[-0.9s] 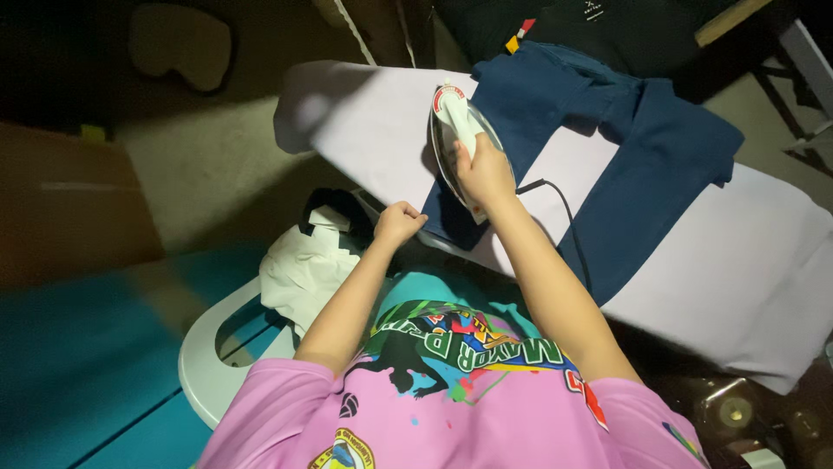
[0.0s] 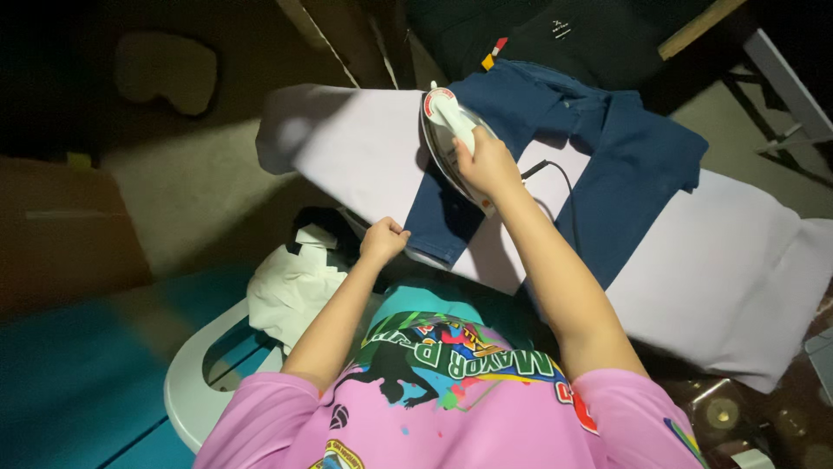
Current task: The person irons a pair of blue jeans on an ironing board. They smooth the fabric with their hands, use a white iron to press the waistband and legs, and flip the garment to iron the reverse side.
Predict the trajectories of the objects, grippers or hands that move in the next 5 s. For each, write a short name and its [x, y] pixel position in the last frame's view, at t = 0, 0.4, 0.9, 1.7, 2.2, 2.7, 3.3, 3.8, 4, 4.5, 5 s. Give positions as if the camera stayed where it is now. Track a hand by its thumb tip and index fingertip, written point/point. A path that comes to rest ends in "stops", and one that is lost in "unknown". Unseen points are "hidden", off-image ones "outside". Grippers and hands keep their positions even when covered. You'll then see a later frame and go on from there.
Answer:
white clothes iron: [458, 147] [506, 172] [463, 152] [437, 225] [440, 230] [422, 210] [458, 162] [519, 201] [593, 263] [663, 317] [718, 269]
left hand: [408, 234]/[397, 236] [404, 237]/[394, 239] [398, 234]/[387, 235] [398, 244]/[391, 233] [392, 242]/[391, 235] [395, 236]/[390, 241] [398, 237]/[391, 244] [402, 238]/[400, 224] [440, 226]/[443, 207] [546, 269]/[558, 236] [512, 278]/[530, 252]
right hand: [457, 142]/[473, 145] [510, 167]/[519, 156] [463, 148]/[475, 146] [437, 228]/[438, 213] [439, 234]/[440, 219] [416, 210]/[434, 206] [460, 160]/[475, 158] [522, 196]/[531, 196] [609, 257]/[609, 261] [673, 321]/[675, 324] [728, 268]/[729, 276]

